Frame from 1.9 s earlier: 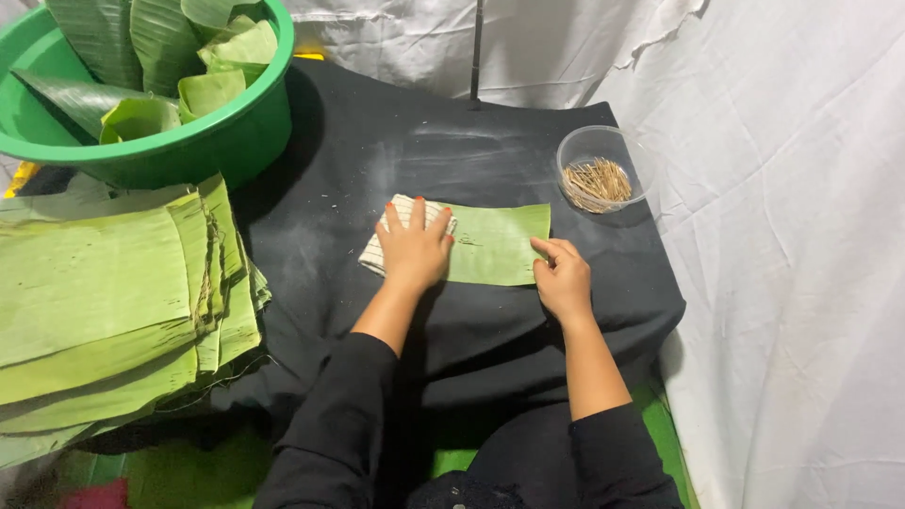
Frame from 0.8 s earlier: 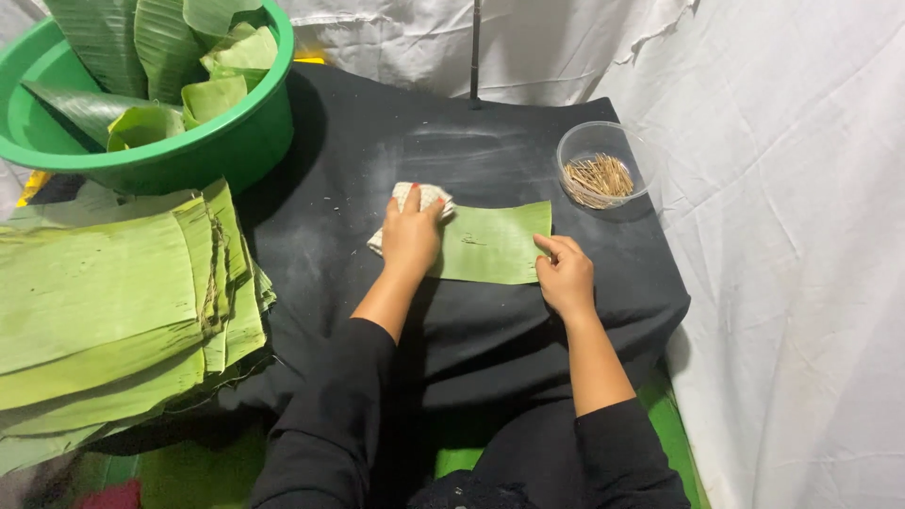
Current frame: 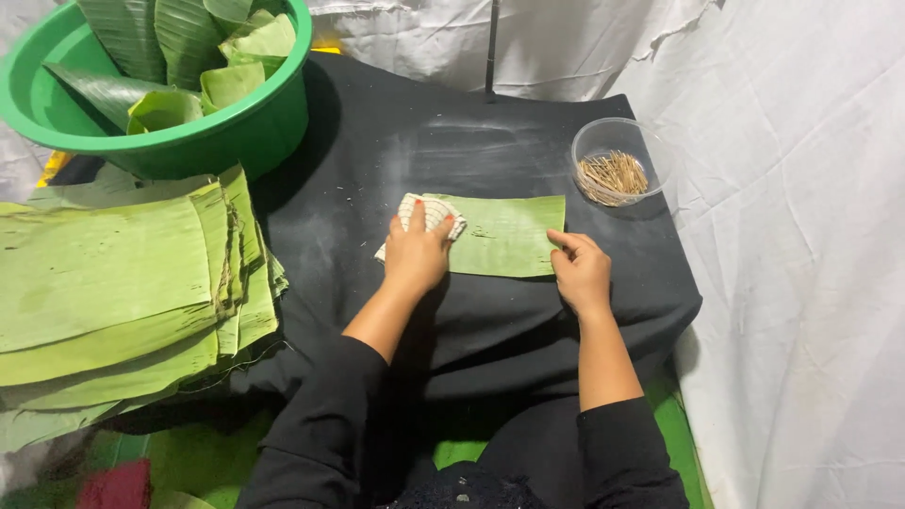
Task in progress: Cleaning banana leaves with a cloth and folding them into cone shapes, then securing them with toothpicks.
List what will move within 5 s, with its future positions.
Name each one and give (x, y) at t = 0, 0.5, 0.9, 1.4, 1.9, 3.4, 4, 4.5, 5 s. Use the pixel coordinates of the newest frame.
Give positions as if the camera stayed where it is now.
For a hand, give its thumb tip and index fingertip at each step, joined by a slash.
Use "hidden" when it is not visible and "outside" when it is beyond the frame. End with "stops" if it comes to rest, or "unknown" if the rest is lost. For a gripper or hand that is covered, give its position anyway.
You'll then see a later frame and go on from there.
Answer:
white checkered cloth: (421, 229) (314, 213) (304, 214) (304, 214) (304, 214) (467, 210) (416, 211) (483, 212) (426, 191)
rectangular banana leaf piece: (486, 236) (488, 234) (483, 231) (473, 236) (471, 225) (482, 216) (486, 220) stops
left hand: (450, 242)/(452, 223) (349, 212)/(345, 196) (416, 271)/(413, 235) (413, 282)/(413, 245) (396, 212)/(403, 207) (492, 228)/(487, 182) (445, 209)/(448, 192) (524, 224)/(518, 198) (449, 193)/(444, 169)
right hand: (558, 258)/(549, 236) (561, 257)/(553, 235) (547, 262)/(544, 224) (550, 258)/(532, 248) (555, 211)/(554, 203) (541, 223)/(539, 210) (547, 226)/(541, 212) stops

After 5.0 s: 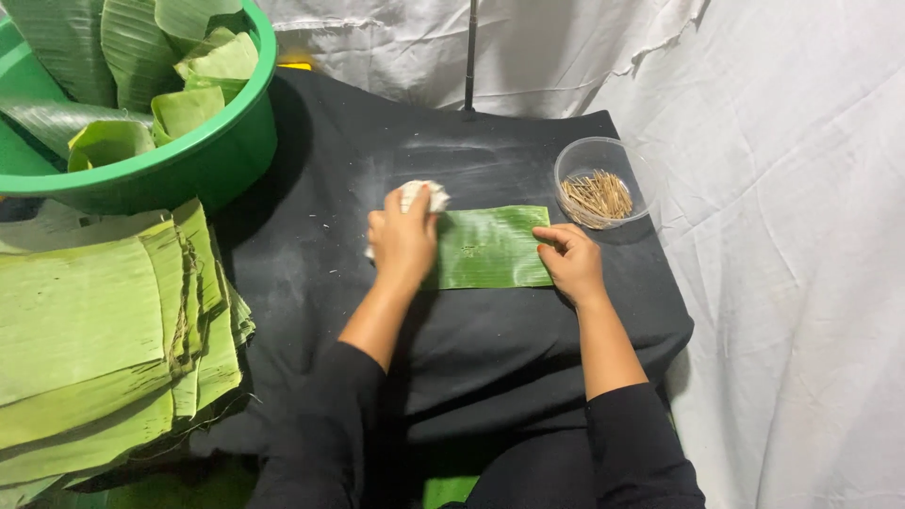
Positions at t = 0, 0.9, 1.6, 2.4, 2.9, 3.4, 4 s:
white checkered cloth: (409, 218) (411, 238) (477, 262) (540, 244) (499, 243) (457, 262) (511, 243)
rectangular banana leaf piece: (478, 247) (480, 246) (451, 263) (461, 261) stops
left hand: (434, 219)/(428, 194) (427, 231)/(414, 209) (405, 283)/(391, 243) (401, 287)/(383, 237) stops
right hand: (540, 252)/(534, 233) (540, 249)/(536, 230) (522, 246)/(513, 235) (516, 247)/(498, 228) (476, 252)/(465, 225) (436, 271)/(420, 244) (495, 253)/(479, 230)

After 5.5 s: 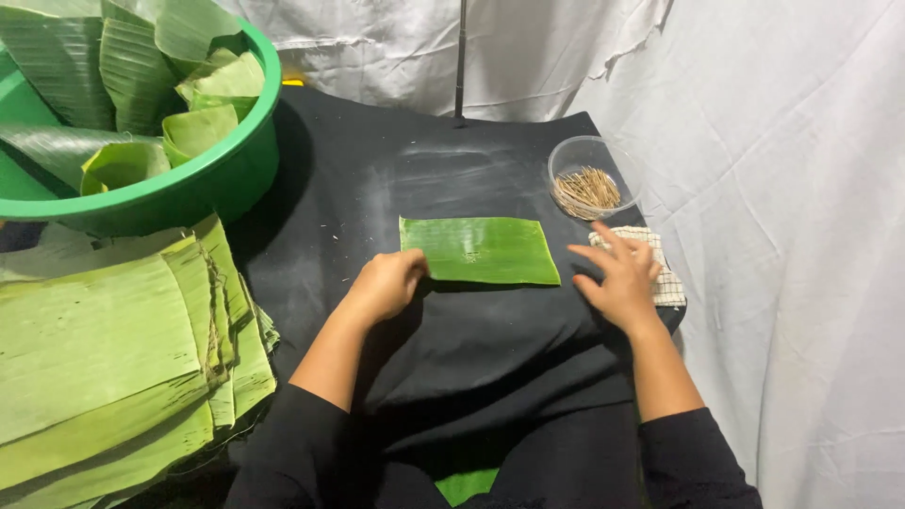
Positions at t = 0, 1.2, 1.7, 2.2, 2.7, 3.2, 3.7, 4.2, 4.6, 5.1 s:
rectangular banana leaf piece: (478, 250) (464, 248) (465, 251) (457, 243) (468, 236) (477, 229) (459, 228) (481, 243) stops
left hand: (416, 275)/(425, 272) (394, 267)/(391, 236) (390, 267)/(388, 235) (395, 258)/(375, 219) (432, 243)/(413, 205) (443, 239)/(439, 201) (424, 237)/(405, 212) (432, 229)/(453, 220) (443, 237)/(460, 230) (446, 250)/(425, 201)
right hand: (579, 280)/(572, 250) (531, 234)/(540, 225) (539, 233)/(540, 224) (538, 238)/(536, 230) (539, 243)/(537, 237) (541, 252)/(531, 249) (536, 263)/(521, 254) (536, 230)/(527, 216) (501, 231)/(508, 185) (496, 238)/(492, 214)

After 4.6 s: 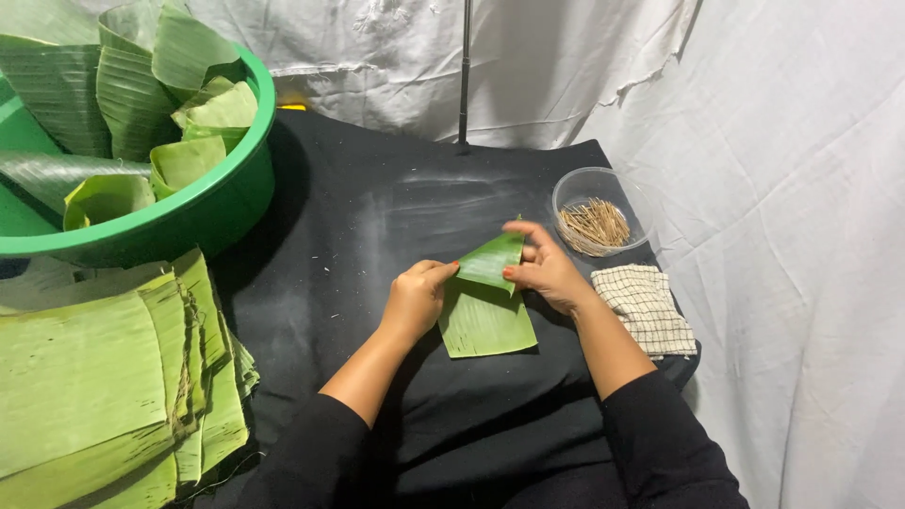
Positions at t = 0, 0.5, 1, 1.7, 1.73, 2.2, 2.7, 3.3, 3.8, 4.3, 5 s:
rectangular banana leaf piece: (485, 291) (482, 286) (464, 263) (477, 254) (477, 257) (471, 270) (474, 272) (483, 270) (481, 269) (492, 241) (548, 200)
left hand: (439, 276)/(457, 270) (442, 290)/(423, 237) (412, 264)/(395, 237) (474, 289)/(454, 239) (475, 297)/(456, 241) (471, 312)/(464, 301) (457, 271)/(452, 297) (458, 298)/(467, 274) (473, 305)/(467, 242) (482, 292)/(456, 232) (548, 219)/(544, 202)
right hand: (499, 273)/(509, 223) (495, 277)/(492, 252) (494, 294)/(485, 268) (501, 270)/(523, 204) (501, 271)/(522, 204) (493, 272)/(490, 194) (475, 312)/(476, 218) (487, 296)/(484, 204) (476, 301)/(470, 212) (497, 282)/(510, 229) (613, 206)/(606, 195)

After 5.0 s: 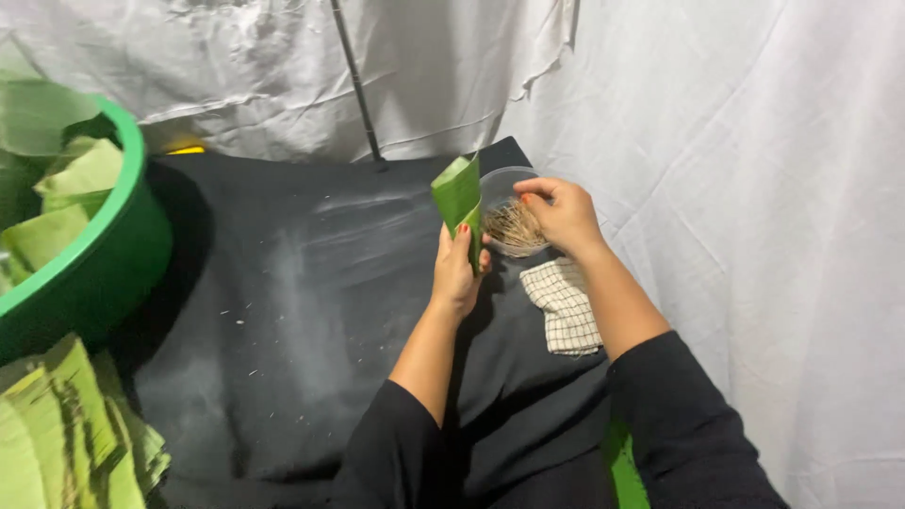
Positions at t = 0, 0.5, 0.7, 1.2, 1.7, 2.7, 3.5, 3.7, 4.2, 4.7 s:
rectangular banana leaf piece: (461, 205) (454, 210) (442, 207) (447, 204) (443, 202) (442, 197) (440, 196) (445, 196) (450, 193) (452, 195)
left hand: (463, 225)/(459, 208) (452, 227)/(455, 218) (444, 229)/(441, 214) (451, 229)/(439, 207) (452, 230)/(431, 206) (447, 227)/(416, 208) (460, 228)/(449, 227) (467, 229)/(456, 226) (464, 228)/(455, 222) (463, 235)/(427, 213)
right hand: (525, 202)/(516, 192) (526, 214)/(525, 215) (526, 211)/(525, 208) (478, 211)/(473, 215) (470, 222)/(468, 225) (475, 218)/(467, 218) (472, 220)/(467, 220) (469, 221)/(466, 222) (486, 208)/(475, 204) (484, 219)/(492, 222)

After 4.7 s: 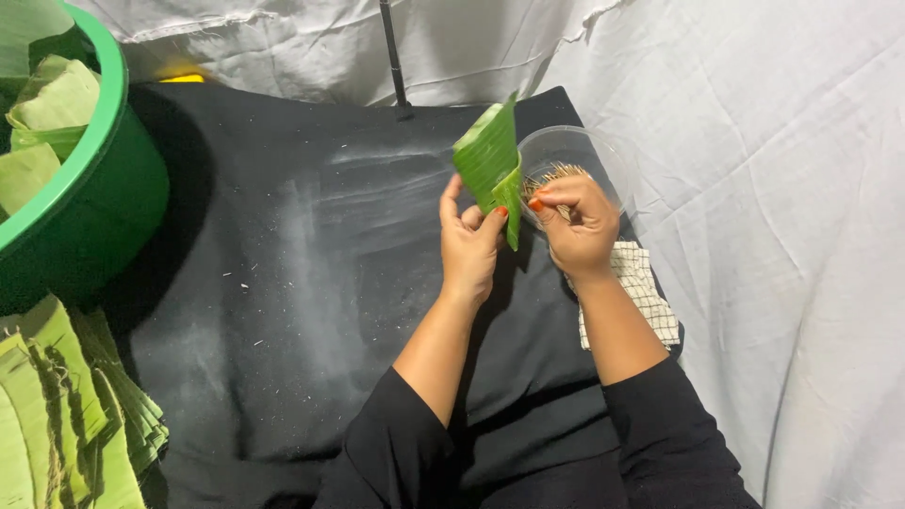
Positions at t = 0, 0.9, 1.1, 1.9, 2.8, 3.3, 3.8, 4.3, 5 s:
rectangular banana leaf piece: (492, 164) (474, 196) (470, 193) (448, 189) (447, 191) (453, 185) (467, 187) (450, 193) (442, 191)
wooden toothpick: (530, 198) (511, 213) (512, 213) (513, 209) (507, 211) (511, 210) (535, 185) hidden hidden
left hand: (500, 213)/(459, 181) (497, 230)/(494, 213) (489, 218)/(490, 213) (484, 205)/(479, 201) (486, 202)/(477, 197) (486, 204)/(483, 198) (495, 209)/(493, 204) (488, 208)/(483, 206) (478, 202)/(472, 200)
right hand: (530, 199)/(541, 204) (510, 214)/(520, 215) (510, 214)/(520, 219) (516, 208)/(529, 212) (511, 205)/(516, 215) (519, 205)/(504, 193) (536, 188)/(535, 176) (511, 209)/(511, 213) (499, 222)/(495, 215)

